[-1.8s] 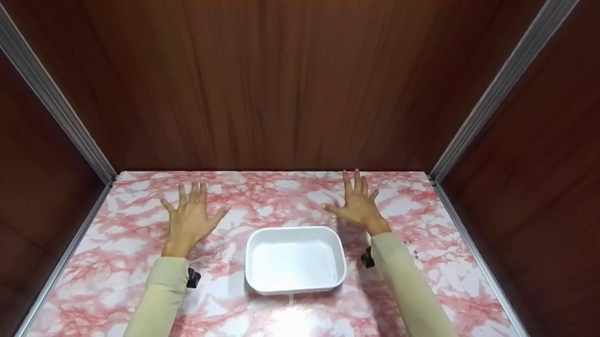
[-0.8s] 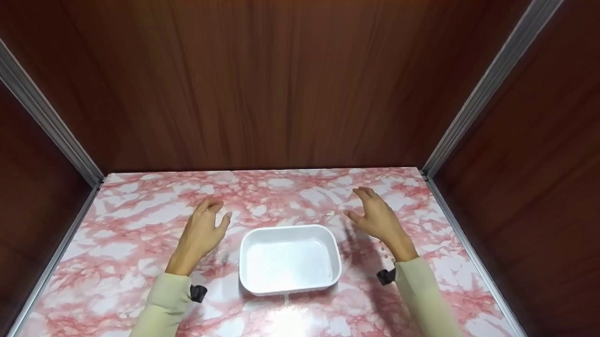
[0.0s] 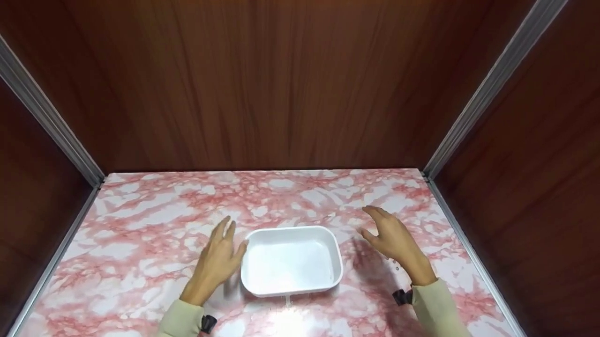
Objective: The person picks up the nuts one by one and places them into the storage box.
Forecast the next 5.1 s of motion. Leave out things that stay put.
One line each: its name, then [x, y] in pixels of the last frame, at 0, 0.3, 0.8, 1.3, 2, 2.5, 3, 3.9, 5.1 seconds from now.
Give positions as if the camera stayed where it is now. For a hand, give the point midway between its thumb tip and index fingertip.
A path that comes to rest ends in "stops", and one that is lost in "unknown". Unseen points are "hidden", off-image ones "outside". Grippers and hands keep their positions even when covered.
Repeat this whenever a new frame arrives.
left hand: [244, 228] [250, 236] [256, 239] [254, 243] stops
right hand: [365, 216] [370, 225] [379, 239] [387, 253] [395, 264] [399, 266] [400, 272] [398, 264] [369, 238]

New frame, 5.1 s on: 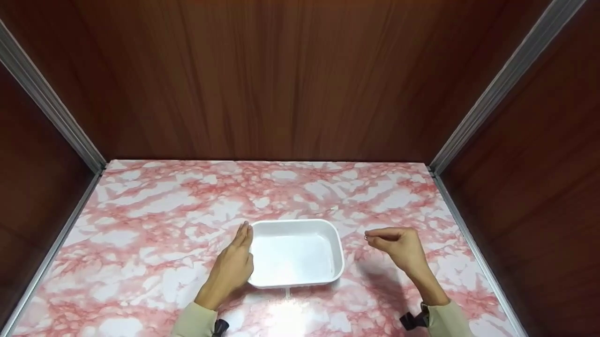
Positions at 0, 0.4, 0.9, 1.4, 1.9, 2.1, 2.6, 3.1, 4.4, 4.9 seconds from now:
small metal nut: [367, 236] [350, 234] [329, 232] [314, 229] [303, 226] [300, 226] [290, 240] stops
right hand: [372, 233] [358, 229] [334, 225] [320, 221] [307, 218] [304, 221] [306, 222] [326, 223] [393, 247] [403, 264]

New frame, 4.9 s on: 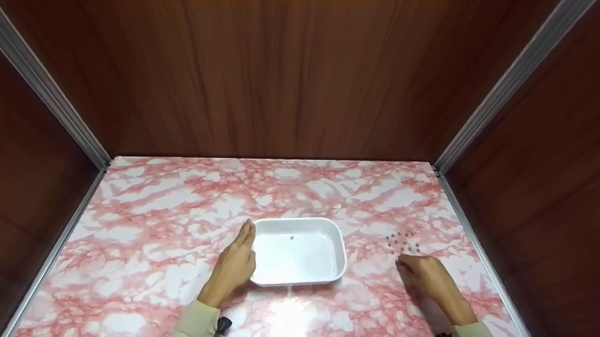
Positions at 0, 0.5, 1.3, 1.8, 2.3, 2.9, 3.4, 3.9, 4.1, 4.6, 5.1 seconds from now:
small metal nut: hidden hidden hidden hidden hidden [376, 247] [361, 242] [344, 236] [335, 235] [320, 230] [306, 227]
right hand: [406, 264] [411, 269] [410, 268] [411, 267] [396, 259] [379, 242] [367, 236] [351, 232] [343, 231] [327, 223] [311, 220]

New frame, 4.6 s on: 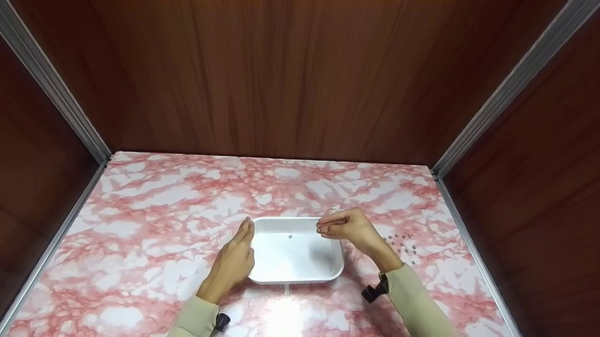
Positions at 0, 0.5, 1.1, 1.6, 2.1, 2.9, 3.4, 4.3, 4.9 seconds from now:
small metal nut: [319, 229] [305, 226] [293, 228] [292, 239] stops
right hand: [326, 223] [310, 219] [298, 222] [296, 220] [309, 219] [370, 239] [400, 253] [412, 262] [412, 263]

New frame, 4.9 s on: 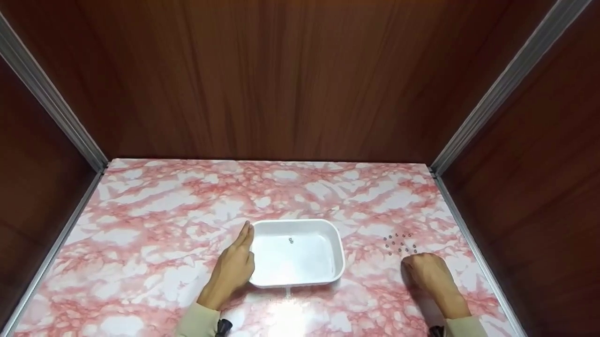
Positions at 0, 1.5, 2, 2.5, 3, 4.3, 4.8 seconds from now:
small metal nut: hidden hidden [380, 249] [360, 238] [341, 235] [299, 232] [297, 231]
right hand: [413, 262] [403, 257] [383, 246] [364, 234] [347, 229] [305, 227] [302, 227]

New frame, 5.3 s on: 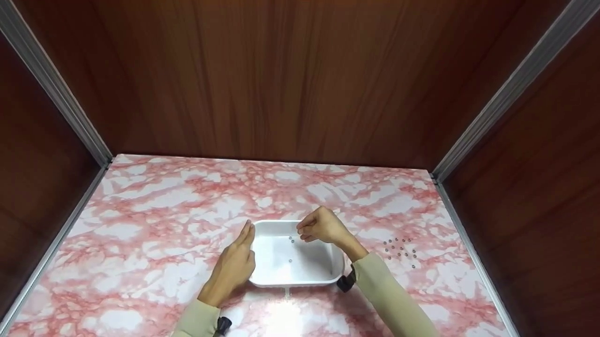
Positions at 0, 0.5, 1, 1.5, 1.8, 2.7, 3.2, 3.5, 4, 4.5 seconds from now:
right hand: [304, 228] [314, 223] [340, 224] [372, 234] [395, 240] [424, 265] [420, 267] stops

